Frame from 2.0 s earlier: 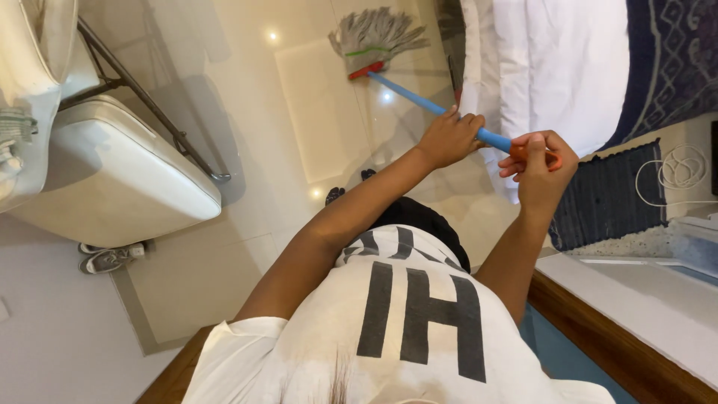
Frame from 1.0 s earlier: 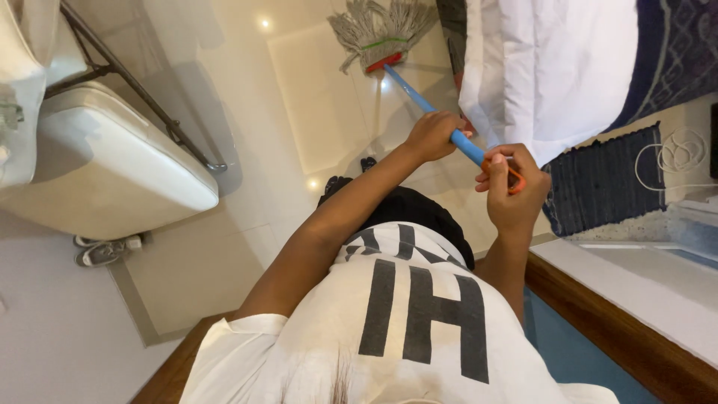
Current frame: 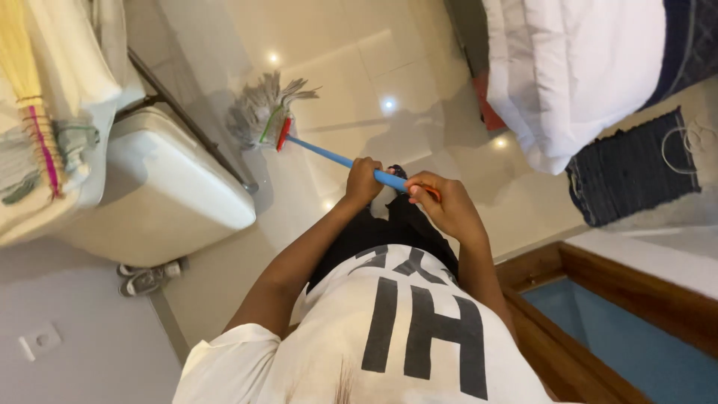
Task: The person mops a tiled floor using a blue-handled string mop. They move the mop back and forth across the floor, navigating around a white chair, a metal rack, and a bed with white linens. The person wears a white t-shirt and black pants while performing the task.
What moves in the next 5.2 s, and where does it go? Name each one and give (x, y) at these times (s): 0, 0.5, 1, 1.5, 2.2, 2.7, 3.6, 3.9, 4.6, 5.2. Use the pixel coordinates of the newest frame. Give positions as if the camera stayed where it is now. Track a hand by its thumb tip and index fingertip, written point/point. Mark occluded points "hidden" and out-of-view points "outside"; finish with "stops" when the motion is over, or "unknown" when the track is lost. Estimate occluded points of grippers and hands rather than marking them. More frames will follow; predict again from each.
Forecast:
blue-handled string mop: (319, 150) (460, 124) (465, 134) (455, 157) (475, 190) (373, 208) (379, 167) (320, 191) (368, 233) (322, 300)
left hand: (389, 171)/(380, 177) (472, 177)/(464, 173) (508, 176)/(505, 174) (469, 186)/(469, 176) (469, 212)/(470, 204) (391, 211)/(390, 203) (453, 168)/(447, 163) (389, 175)/(382, 171) (425, 206)/(424, 210) (371, 241)/(365, 237)
right hand: (417, 189)/(407, 186) (463, 208)/(462, 203) (602, 183)/(589, 184) (579, 191)/(557, 208) (638, 248)/(604, 267) (477, 221)/(464, 224) (518, 185)/(505, 186) (433, 199)/(426, 201) (488, 231)/(480, 233) (403, 272)/(399, 275)

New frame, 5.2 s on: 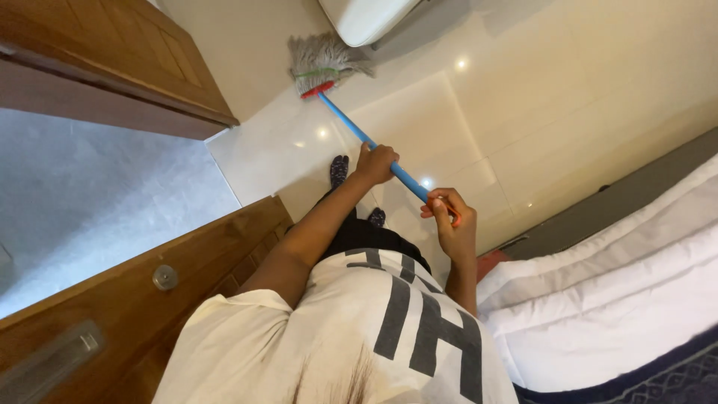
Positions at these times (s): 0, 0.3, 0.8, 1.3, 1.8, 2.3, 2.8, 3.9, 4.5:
blue-handled string mop: (348, 122) (287, 60) (252, 19) (350, 98) (258, 126) (146, 161) (41, 192) outside outside
left hand: (392, 172)/(395, 165) (360, 135)/(361, 115) (321, 102)/(326, 69) (399, 150)/(409, 139) (343, 134)/(341, 129) (242, 133)/(237, 137) (120, 131)/(130, 143) (18, 270)/(16, 328) (23, 331)/(37, 365)
right hand: (437, 200)/(428, 198) (380, 134)/(371, 130) (330, 84)/(321, 76) (488, 141)/(465, 154) (397, 71)/(391, 79) (138, 49)/(137, 48) (11, 70)/outside outside outside

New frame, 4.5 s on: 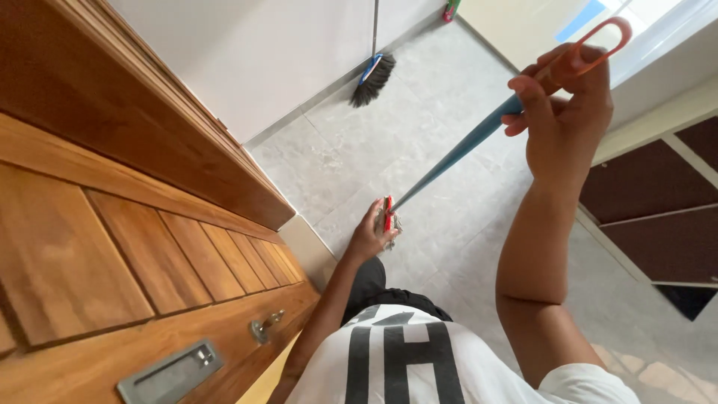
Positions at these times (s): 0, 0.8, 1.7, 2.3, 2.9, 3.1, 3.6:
blue-handled string mop: (454, 155) hidden outside (358, 75) stops
left hand: (395, 232)/(381, 199) (436, 4)/outside outside outside (364, 14)/(336, 6) (371, 68)/(344, 72) (436, 263)/(430, 297)

